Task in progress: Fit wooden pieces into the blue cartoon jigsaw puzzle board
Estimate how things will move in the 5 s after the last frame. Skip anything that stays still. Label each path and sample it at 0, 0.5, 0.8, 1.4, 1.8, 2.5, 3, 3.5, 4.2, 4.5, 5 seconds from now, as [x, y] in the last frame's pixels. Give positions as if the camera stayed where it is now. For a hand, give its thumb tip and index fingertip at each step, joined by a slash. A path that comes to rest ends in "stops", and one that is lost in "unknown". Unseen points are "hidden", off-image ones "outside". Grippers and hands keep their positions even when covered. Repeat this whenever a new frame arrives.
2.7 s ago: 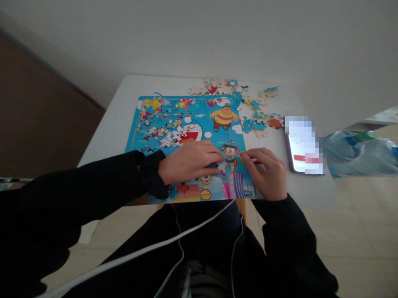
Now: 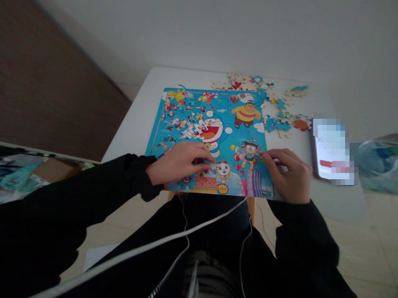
pale blue and pink puzzle piece: [213, 166] [210, 166] [208, 163] [200, 170] [200, 170] [200, 170] [203, 171] [188, 167] [170, 171] [174, 147] [159, 161]
left hand: [212, 167]/[215, 164] [209, 167]/[215, 164] [205, 161]/[209, 160] [198, 181]/[207, 168] [182, 177]/[195, 156] [185, 170]/[192, 157] [200, 178]/[206, 171] [182, 175]/[186, 172] [164, 177]/[171, 170] [171, 151]/[177, 145] [155, 163]/[166, 157]

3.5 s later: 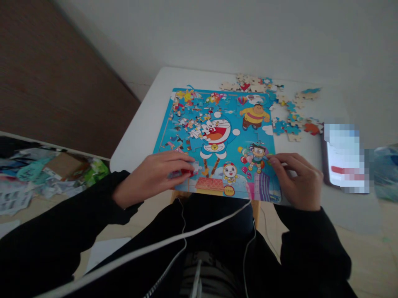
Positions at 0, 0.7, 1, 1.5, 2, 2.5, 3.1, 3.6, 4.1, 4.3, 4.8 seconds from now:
pale blue and pink puzzle piece: [195, 167] [177, 171] [182, 147] [167, 160] [162, 165] [164, 164] [163, 163] [164, 165] stops
left hand: [189, 175]/[192, 172] [171, 177]/[178, 170] [178, 151]/[183, 145] [162, 163]/[173, 156] [151, 181]/[161, 175] [158, 175]/[166, 170] [156, 169]/[167, 164] [150, 182]/[160, 168] [158, 170]/[167, 165] [157, 172]/[166, 167] [163, 178]/[170, 168]

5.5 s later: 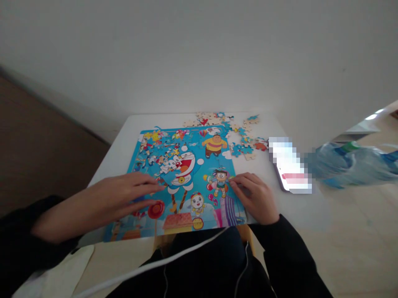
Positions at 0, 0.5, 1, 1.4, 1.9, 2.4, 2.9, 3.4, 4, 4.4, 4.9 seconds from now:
red and blue puzzle piece: hidden hidden [230, 142] [221, 165] [187, 187] [165, 162] hidden hidden hidden hidden hidden
white and red puzzle piece: hidden hidden hidden hidden hidden hidden hidden hidden [209, 179] [205, 183] [189, 187]
left hand: [151, 201]/[166, 193] [239, 126]/[232, 128] [234, 135]/[233, 141] [222, 163]/[218, 166] [189, 192]/[185, 196] [168, 171]/[164, 165] [216, 121]/[215, 118] [209, 120]/[209, 114] [207, 204]/[220, 207] [204, 210]/[213, 213] [181, 208]/[191, 208]
right hand: [233, 184]/[229, 185] [232, 184]/[228, 185] [234, 183]/[229, 183] [236, 182]/[232, 169] [236, 183]/[230, 173] [234, 184]/[229, 175] [234, 185]/[227, 176] [233, 184]/[227, 176] [232, 190]/[226, 174] [225, 195]/[222, 186] [226, 193]/[225, 185]

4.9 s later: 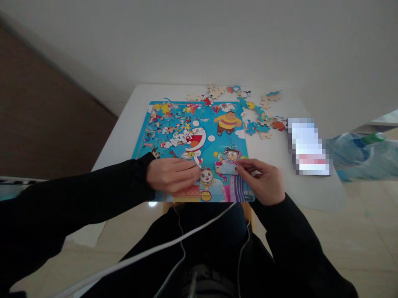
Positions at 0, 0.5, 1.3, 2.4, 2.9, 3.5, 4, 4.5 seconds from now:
pale blue puzzle piece: [228, 168] [229, 168] [233, 186] [181, 181] [141, 188] [145, 188] [154, 183] [160, 189]
white and red puzzle piece: [198, 161] [191, 159] [166, 146] stops
left hand: [191, 178]/[200, 180] [184, 175]/[193, 177] [185, 214]/[191, 206] [150, 195]/[150, 177] [135, 211]/[134, 196] [139, 205]/[142, 193] [144, 206]/[146, 194] [144, 205]/[149, 192]
right hand: [237, 168]/[235, 162] [237, 168]/[236, 162] [242, 186]/[241, 183] [190, 181]/[188, 178] [149, 187]/[145, 186] [153, 187]/[151, 189] [163, 178]/[160, 169] [165, 191]/[158, 184]

